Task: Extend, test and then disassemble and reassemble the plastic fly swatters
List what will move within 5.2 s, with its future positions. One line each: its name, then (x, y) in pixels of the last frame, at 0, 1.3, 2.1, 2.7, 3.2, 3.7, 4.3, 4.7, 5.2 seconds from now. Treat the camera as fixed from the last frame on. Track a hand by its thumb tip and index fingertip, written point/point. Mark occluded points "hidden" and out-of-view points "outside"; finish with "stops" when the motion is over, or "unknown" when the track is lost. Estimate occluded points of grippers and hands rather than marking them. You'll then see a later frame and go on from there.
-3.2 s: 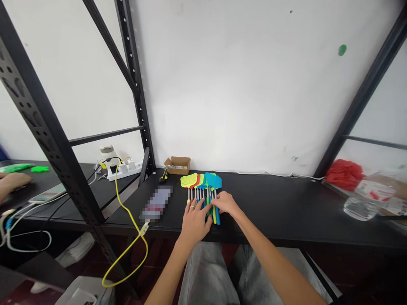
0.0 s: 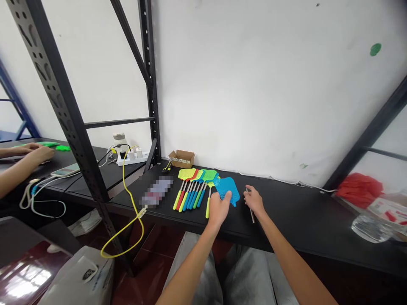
blue swatter head: (228, 189) (282, 211) (295, 212) stops
metal swatter rod: (251, 208) (256, 204) (252, 196) (273, 198) (273, 198) (273, 198) (239, 191) (244, 200) hidden
yellow swatter head: (213, 181) (213, 181) (225, 171) (265, 174) (303, 163) (244, 185) (255, 181) (258, 183) (249, 184)
yellow handle grip: (208, 208) (218, 202) (225, 196) (261, 206) (244, 209) (226, 193) (216, 194) stops
metal swatter rod: (210, 192) (210, 192) (222, 185) (260, 192) (298, 203) (250, 199) (262, 218) (263, 219) (267, 234)
left hand: (231, 191)/(230, 201) (225, 210)/(213, 210) (223, 201)/(219, 208) (257, 210)/(256, 226) (240, 222)/(237, 231) (230, 201)/(224, 194) (245, 204)/(243, 201) (242, 212)/(246, 214) (253, 192)/(255, 204)
right hand: (244, 191)/(244, 184) (286, 207)/(286, 204) (246, 203)/(243, 199) (260, 185)/(260, 188) (296, 182)/(293, 182) (251, 197)/(249, 198) (257, 193)/(256, 198) (261, 194)/(258, 198) (256, 200)/(253, 206)

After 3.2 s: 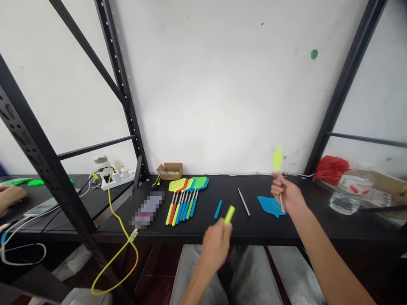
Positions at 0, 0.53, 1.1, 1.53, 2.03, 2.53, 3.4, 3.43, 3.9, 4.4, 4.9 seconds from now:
blue handle grip: (218, 209) (218, 209) (218, 209) (218, 209) (218, 209) (218, 209) (218, 209) (218, 209) (218, 209) (218, 209) (210, 202)
metal swatter rod: (244, 202) (244, 202) (218, 199) (226, 205) hidden hidden (216, 200) (216, 200) (216, 200) (215, 202) (224, 196)
yellow swatter head: (278, 159) (233, 188) (242, 183) (244, 185) (235, 187) (233, 197) (257, 209) stops
yellow handle grip: (230, 214) (215, 200) (205, 204) (205, 204) (205, 204) (205, 204) (205, 204) (205, 204) (205, 204) (205, 204) (208, 201)
metal swatter rod: (281, 197) (242, 201) (254, 218) (255, 218) (259, 233) (269, 231) (272, 222) (270, 227) (238, 212) hidden hidden
left hand: (231, 227)/(229, 237) (221, 208)/(215, 202) (236, 207)/(233, 205) (234, 217)/(238, 217) (239, 194)/(243, 206) (229, 195)/(227, 207) (294, 279)/(287, 282) (299, 294)/(294, 295) unknown
right hand: (275, 178)/(272, 179) (241, 200)/(240, 201) (245, 195)/(244, 199) (248, 195)/(246, 200) (242, 202)/(242, 209) (258, 204)/(256, 200) (268, 208)/(266, 201) (265, 208)/(264, 200) (235, 204)/(233, 192) (218, 198)/(223, 190) (226, 201)/(221, 192)

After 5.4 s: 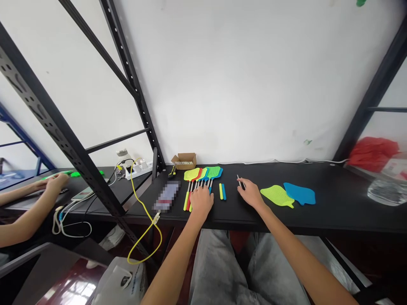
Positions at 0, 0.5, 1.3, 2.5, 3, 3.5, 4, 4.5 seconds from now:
metal swatter rod: hidden hidden hidden (252, 181) hidden hidden (262, 180) (228, 187)
blue swatter head: (219, 172) (220, 164) (256, 154) (236, 170) (247, 175) (261, 156) (290, 184) (290, 184)
blue handle grip: hidden (214, 186) (252, 182) hidden (219, 190) stops
metal swatter rod: hidden (215, 177) (254, 171) (255, 211) (272, 229) (314, 231) (311, 224) (251, 190)
left hand: (213, 193)/(209, 192) (214, 187)/(211, 190) (255, 180)/(258, 192) (238, 183)/(241, 188) (257, 184)/(254, 193) (270, 164)/(268, 174) (263, 193)/(262, 187) (238, 191)/(235, 188)
right hand: (240, 186)/(237, 180) (240, 184)/(237, 180) (251, 164)/(251, 172) (245, 191)/(243, 191) (256, 192)/(256, 201) (298, 197)/(297, 208) (303, 204)/(302, 198) (253, 185)/(252, 173)

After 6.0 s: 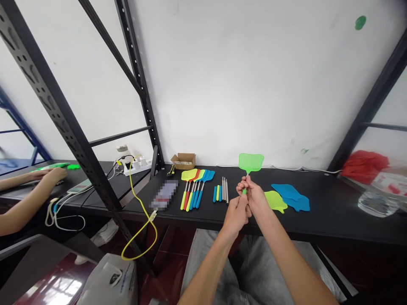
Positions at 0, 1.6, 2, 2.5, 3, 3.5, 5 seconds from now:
green swatter head: (251, 162) (227, 175) (254, 180) (269, 195) stops
green handle grip: (244, 192) (204, 194) (204, 194) (204, 194) (206, 192) hidden (221, 193)
metal swatter rod: (247, 180) (279, 223) (294, 205) (253, 197) (231, 191) stops
blue swatter head: (209, 175) (209, 175) (209, 175) (209, 175) (209, 175) (208, 174) (216, 168)
blue handle grip: (199, 199) (199, 199) (199, 199) (199, 199) hidden hidden (212, 190)
left hand: (247, 192)/(246, 205) (235, 180)/(236, 189) (262, 187)/(261, 200) (241, 209)/(238, 218) (209, 199)/(200, 196) (214, 197)/(211, 194) (213, 196)/(213, 186)
right hand: (246, 172)/(245, 179) (260, 195)/(257, 201) (283, 182)/(279, 186) (246, 184)/(244, 188) (239, 189)/(240, 185) (238, 192)/(237, 188) (229, 192)/(230, 185)

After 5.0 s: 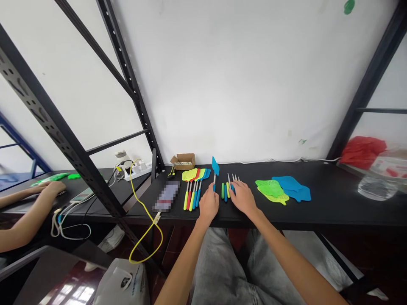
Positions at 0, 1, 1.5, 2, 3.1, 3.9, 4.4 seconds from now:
blue swatter head: (216, 166) (209, 167) (234, 152) (258, 152) (251, 161) (194, 179) (223, 192)
blue handle grip: (214, 188) (209, 188) (229, 186) (252, 183) (215, 191) (216, 195) (216, 195)
metal swatter rod: (214, 179) (209, 179) (231, 171) (254, 169) (268, 200) (253, 201) (235, 183)
left hand: (215, 193)/(214, 184) (209, 192)/(210, 184) (227, 192)/(227, 183) unknown
right hand: (230, 189)/(231, 182) (220, 202)/(220, 182) (228, 169)/(224, 174) (256, 161)/(253, 170) (259, 177)/(258, 182) (242, 181)/(241, 184) (237, 188)/(235, 182)

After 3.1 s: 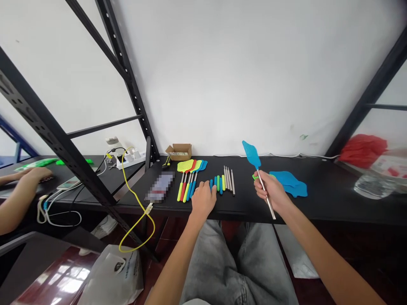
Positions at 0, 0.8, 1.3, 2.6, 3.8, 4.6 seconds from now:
blue swatter head: (251, 154) (189, 171) (220, 186) (293, 179) stops
metal swatter rod: (266, 195) (249, 196) (233, 177) hidden (236, 188) (236, 188)
blue swatter head: (203, 165) (203, 165) (203, 165) (232, 159) (262, 150) (195, 165)
blue handle grip: (193, 190) (193, 190) (193, 190) (224, 193) (208, 184) hidden
metal swatter rod: hidden hidden (197, 177) (228, 178) (276, 192) (237, 185)
left hand: (215, 186)/(211, 183) (201, 178)/(207, 184) (229, 196)/(235, 207) (223, 201)/(217, 203) (209, 186)/(204, 187) (210, 173)/(214, 177)
right hand: (259, 171)/(256, 176) (240, 175)/(238, 178) (234, 181)/(233, 175) (233, 178)/(227, 183) (269, 169)/(262, 170) (232, 195)/(233, 206)

